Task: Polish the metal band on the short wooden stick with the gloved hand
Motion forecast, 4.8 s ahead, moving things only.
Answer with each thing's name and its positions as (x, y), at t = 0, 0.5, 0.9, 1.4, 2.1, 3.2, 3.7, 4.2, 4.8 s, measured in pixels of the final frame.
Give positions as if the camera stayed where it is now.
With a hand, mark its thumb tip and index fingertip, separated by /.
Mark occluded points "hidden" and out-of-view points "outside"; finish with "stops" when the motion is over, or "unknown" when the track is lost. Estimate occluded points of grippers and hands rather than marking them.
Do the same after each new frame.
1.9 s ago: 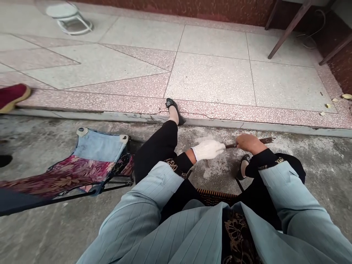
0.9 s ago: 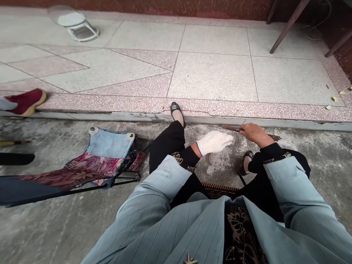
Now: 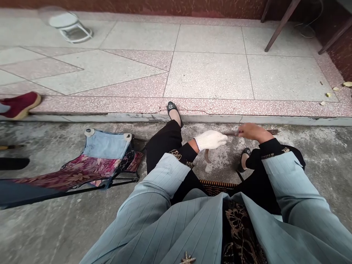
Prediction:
short wooden stick with metal band: (247, 133) (244, 119) (246, 135) (243, 119) (238, 136) (243, 122) (234, 145) (243, 119) (240, 121)
curved brown abrasive strip: (207, 155) (210, 154) (213, 154) (212, 153) (214, 148) (210, 154) (209, 149) (210, 152) (209, 152)
left hand: (225, 141)/(224, 142) (227, 138)/(228, 142) (226, 142)/(225, 143) (228, 134)/(229, 138) (225, 134)/(224, 138) (227, 142)/(227, 144) (224, 135)/(225, 137) (225, 137)/(225, 140) (224, 133)/(225, 137)
right hand: (238, 137)/(238, 139) (241, 120)/(240, 123) (238, 139)/(240, 141) (239, 117)/(239, 120) (236, 141)/(231, 141) (237, 123)/(238, 125) (232, 149)/(228, 149) (238, 119)/(238, 121) (237, 122)/(237, 125)

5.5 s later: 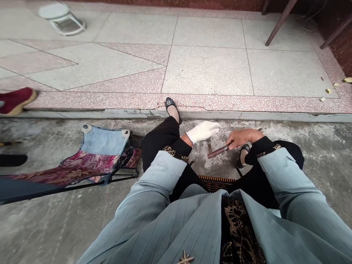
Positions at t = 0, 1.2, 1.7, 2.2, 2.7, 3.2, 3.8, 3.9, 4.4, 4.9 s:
short wooden stick with metal band: (234, 144) (242, 131) (242, 116) (242, 136) (240, 115) (245, 128) (245, 109) (251, 103) (245, 129) (247, 110)
left hand: (219, 130)/(220, 131) (223, 130)/(223, 132) (221, 127)/(224, 131) (222, 135)/(223, 135) (224, 129)/(227, 134) (224, 136)/(224, 139) (226, 133)/(227, 138) (228, 139)/(227, 144) (221, 129)/(221, 133) (223, 128)/(222, 134)
right hand: (231, 150)/(232, 150) (242, 134)/(230, 130) (240, 117)/(237, 118) (235, 140)/(233, 141) (237, 115)/(235, 115) (236, 131)/(236, 132) (244, 111)/(240, 110) (246, 105)/(245, 106) (237, 132)/(237, 133) (245, 112)/(243, 114)

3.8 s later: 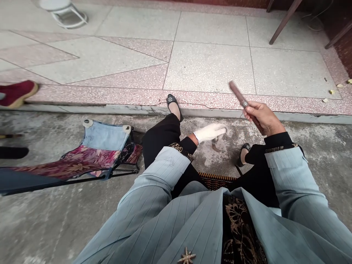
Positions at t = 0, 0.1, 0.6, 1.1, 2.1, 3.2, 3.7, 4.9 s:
short wooden stick with metal band: (247, 108) (254, 102) (246, 128) (250, 109) (248, 109) (242, 116) (239, 139) (246, 118)
curved brown abrasive strip: (213, 144) (214, 147) (213, 140) (214, 139) hidden hidden hidden (216, 138)
left hand: (227, 131)/(228, 137) (229, 137)/(228, 143) (223, 127)/(223, 131) (224, 126)/(224, 132) (227, 132)/(227, 137) (228, 135)/(226, 138) (223, 133)/(222, 135) (226, 127)/(225, 133)
right hand: (246, 109)/(242, 108) (249, 103)/(247, 104) (238, 131)/(238, 132) (248, 111)/(246, 113) (244, 111)/(243, 113) (238, 118)/(237, 118) (236, 145)/(235, 147) (243, 123)/(238, 123)

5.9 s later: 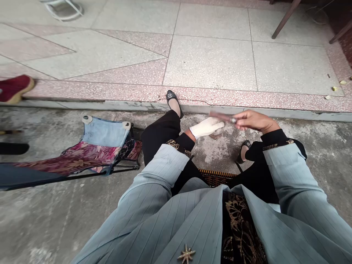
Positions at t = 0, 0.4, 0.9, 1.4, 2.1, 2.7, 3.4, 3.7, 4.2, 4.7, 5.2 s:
short wooden stick with metal band: (238, 122) (242, 112) (237, 136) (245, 105) (237, 115) (240, 111) (235, 120) (236, 116) (244, 127) (243, 108) (241, 114)
left hand: (225, 125)/(225, 129) (227, 128)/(226, 132) (224, 130)/(224, 131) (227, 129)/(226, 133) (222, 120)/(219, 125) (224, 127)/(221, 131) (224, 125)/(220, 130) (226, 129)/(224, 133) (224, 133)/(223, 135) (225, 127)/(226, 132) (225, 131)/(224, 135)
right hand: (237, 126)/(232, 127) (238, 112)/(237, 113) (236, 140)/(230, 140) (241, 106)/(240, 105) (233, 120)/(229, 120) (232, 112)/(234, 110) (231, 125)/(227, 126) (231, 115)/(231, 116) (234, 132)/(236, 132) (238, 108)/(238, 111) (234, 115)/(235, 116)

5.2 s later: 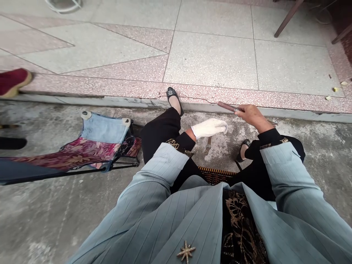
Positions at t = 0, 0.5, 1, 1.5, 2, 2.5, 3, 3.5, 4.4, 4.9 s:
short wooden stick with metal band: (242, 113) (240, 119) (243, 113) (239, 133) (242, 115) (244, 132) (237, 116) (239, 117) (246, 106) (248, 131)
curved brown abrasive strip: hidden (213, 137) (214, 139) (211, 137) (214, 141) (215, 144) (213, 141) (214, 139) (214, 143) (214, 146)
right hand: (235, 113)/(236, 114) (235, 124)/(230, 124) (236, 112)/(238, 114) (236, 138)/(233, 138) (236, 114)/(237, 116) (234, 138)/(237, 139) (232, 116)/(232, 119) (235, 117)/(235, 120) (241, 105)/(241, 108) (240, 138)/(241, 139)

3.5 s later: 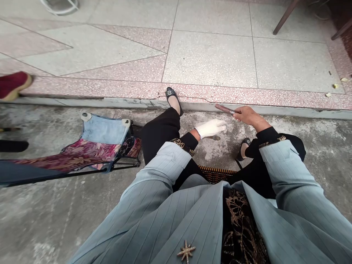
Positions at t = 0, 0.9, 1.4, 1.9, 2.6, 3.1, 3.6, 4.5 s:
short wooden stick with metal band: (238, 115) (245, 104) (247, 130) (239, 116) (236, 132) (244, 108) (237, 134) (243, 131)
curved brown abrasive strip: (214, 138) (213, 142) (213, 145) (211, 140) (210, 144) (209, 143) (209, 141) (213, 144)
left hand: (228, 128)/(225, 132) (230, 128)/(228, 133) (225, 127)/(225, 129) (227, 125)/(225, 129) (228, 128)/(227, 131) (227, 128)/(226, 132) (221, 119)/(221, 122) (225, 127)/(224, 130)
right hand: (234, 115)/(234, 119) (240, 103)/(240, 107) (239, 137)/(241, 138) (236, 115)/(233, 118) (235, 136)/(231, 136) (240, 108)/(239, 109) (236, 137)/(234, 138) (235, 136)/(236, 136)

